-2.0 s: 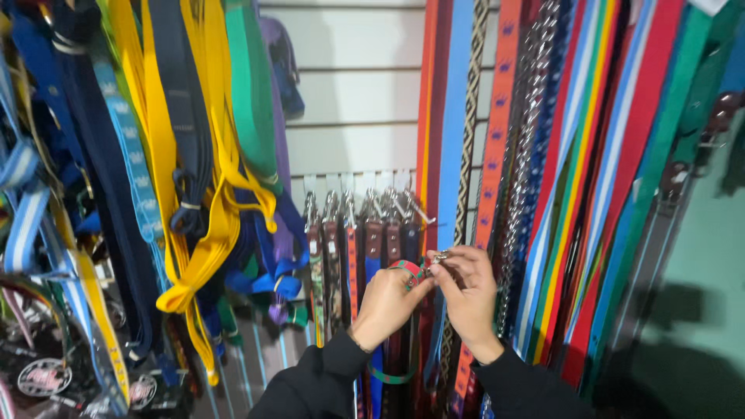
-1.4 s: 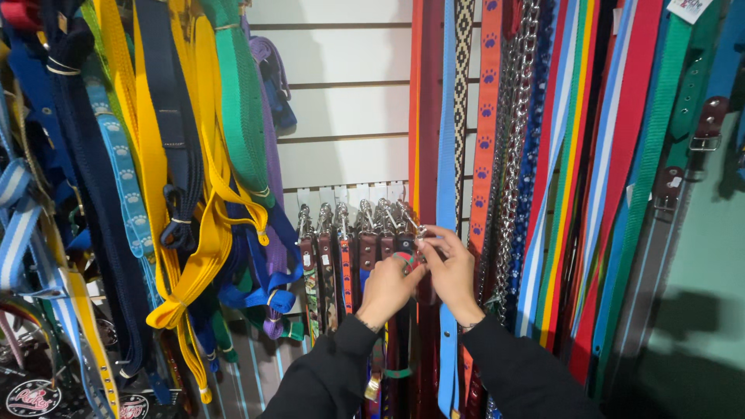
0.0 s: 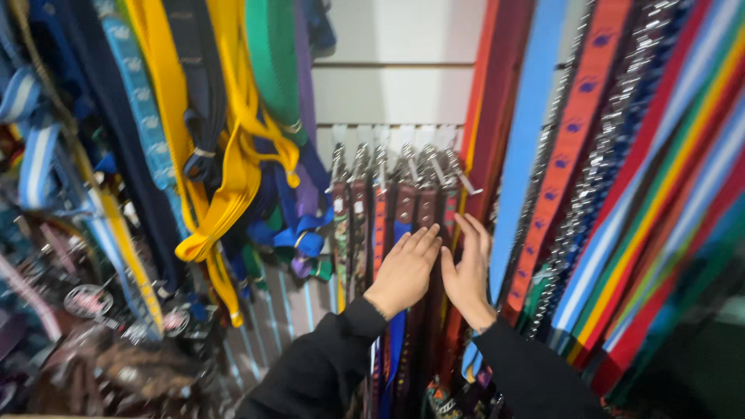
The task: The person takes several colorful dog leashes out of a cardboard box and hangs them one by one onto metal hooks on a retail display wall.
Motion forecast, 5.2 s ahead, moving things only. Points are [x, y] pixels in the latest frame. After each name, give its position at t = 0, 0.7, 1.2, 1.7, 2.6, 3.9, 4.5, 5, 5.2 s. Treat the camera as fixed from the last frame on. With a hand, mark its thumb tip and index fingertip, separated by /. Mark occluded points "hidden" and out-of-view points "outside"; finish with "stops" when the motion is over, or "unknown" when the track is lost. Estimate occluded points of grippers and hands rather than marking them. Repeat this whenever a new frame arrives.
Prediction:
left hand: [424, 266]/[438, 240] outside outside outside outside outside outside outside outside
right hand: [446, 249]/[458, 216] outside/[229, 418] outside outside outside outside outside outside outside

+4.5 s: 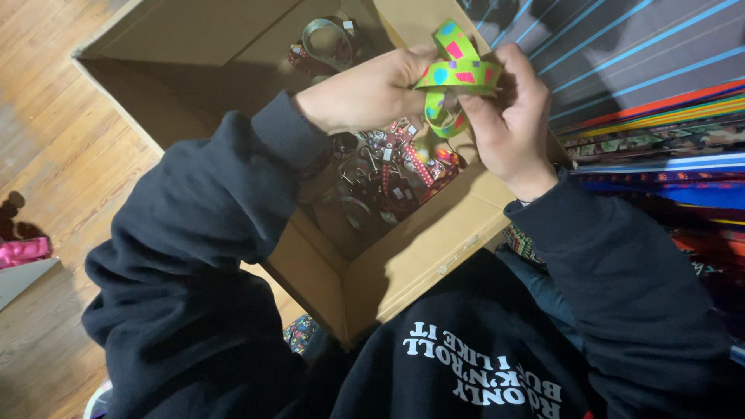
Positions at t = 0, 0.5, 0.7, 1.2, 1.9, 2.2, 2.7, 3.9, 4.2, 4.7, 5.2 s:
lime green leash with colorful spots: [454, 77] [433, 51] [417, 55] [435, 44] [462, 100] [497, 124] [673, 125] hidden hidden outside [661, 124]
left hand: [452, 109]/[464, 109] [453, 58]/[455, 84] [441, 26]/[445, 73] [436, 74]/[411, 78] [453, 138]/[448, 111] [484, 158]/[485, 128] [674, 181]/[664, 142] outside outside unknown
right hand: [458, 88]/[470, 87] [488, 74]/[465, 61] [438, 160]/[444, 173] [438, 142]/[444, 137] [493, 145]/[502, 120] [557, 144]/[599, 117] outside unknown

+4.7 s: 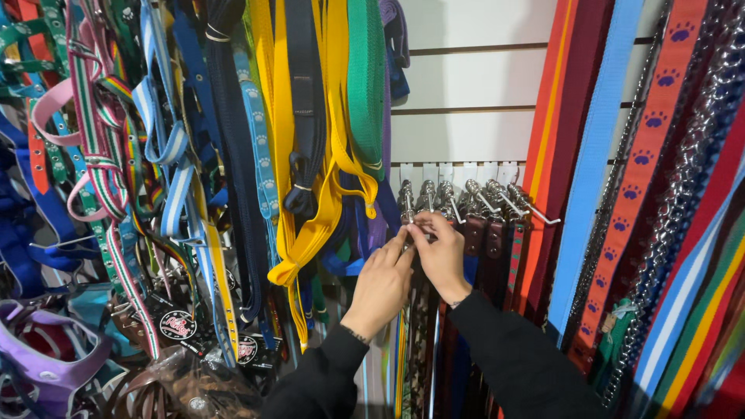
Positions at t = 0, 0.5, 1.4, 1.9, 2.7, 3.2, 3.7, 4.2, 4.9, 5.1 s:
lime green leash with colorful spots: [404, 314] outside stops
left hand: [409, 273]/[412, 247] [405, 273]/[415, 241] outside outside outside outside outside outside outside outside
right hand: [410, 227]/[415, 219] [415, 236]/[414, 209] outside outside outside outside outside outside outside outside

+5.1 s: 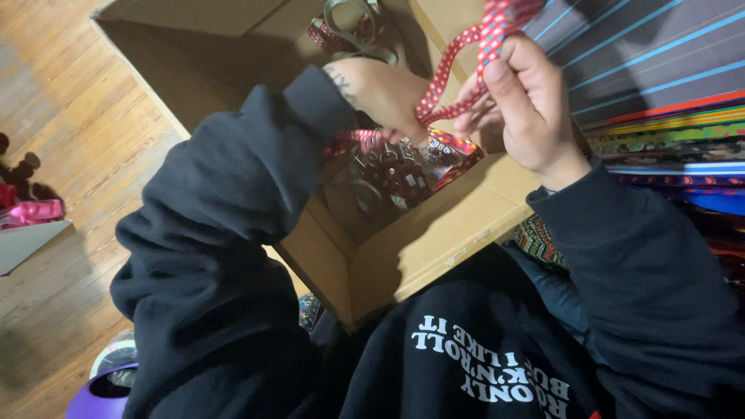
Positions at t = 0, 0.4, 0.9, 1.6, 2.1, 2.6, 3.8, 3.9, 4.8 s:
red polka dot leash: [454, 76] [451, 67] [451, 56] [458, 59] [444, 50] [449, 59] [708, 132] outside hidden
left hand: [424, 150]/[403, 144] [488, 102]/[491, 126] [491, 98]/[487, 104] [489, 98]/[481, 116] [492, 58]/[481, 94] [492, 97]/[492, 96] outside outside unknown
right hand: [488, 66]/[477, 79] [464, 131]/[477, 136] [466, 102]/[455, 50] [498, 88]/[507, 68] [421, 176]/[403, 164] [432, 185]/[419, 172] outside outside unknown

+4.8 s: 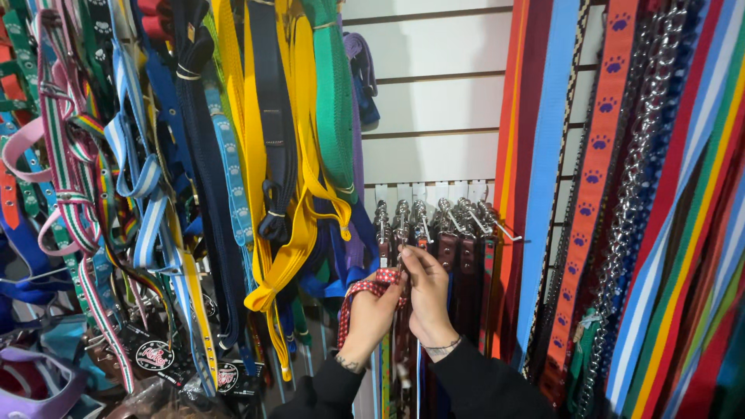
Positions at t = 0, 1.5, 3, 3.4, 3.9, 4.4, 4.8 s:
red polka dot leash: [372, 283] [400, 349] outside stops
left hand: [401, 275]/[405, 276] [403, 273]/[411, 241] outside outside outside outside outside
right hand: [406, 253]/[404, 247] [407, 246]/[415, 239] outside outside outside outside outside

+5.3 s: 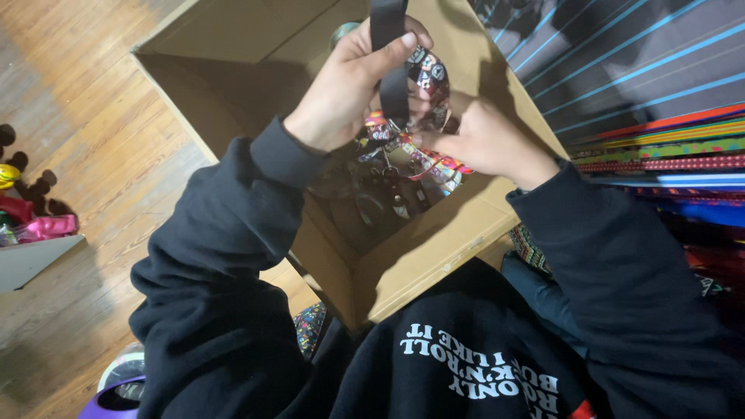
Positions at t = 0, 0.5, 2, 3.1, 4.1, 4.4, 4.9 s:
black printed leash: [402, 76] [411, 70] [397, 94] [714, 168] hidden hidden hidden
left hand: [418, 40]/[426, 45] [415, 36]/[438, 28] [392, 44]/[407, 43] [719, 241]/[733, 218] unknown
right hand: [416, 132]/[414, 112] [408, 138]/[423, 128] [431, 159]/[434, 149] [728, 211]/outside unknown

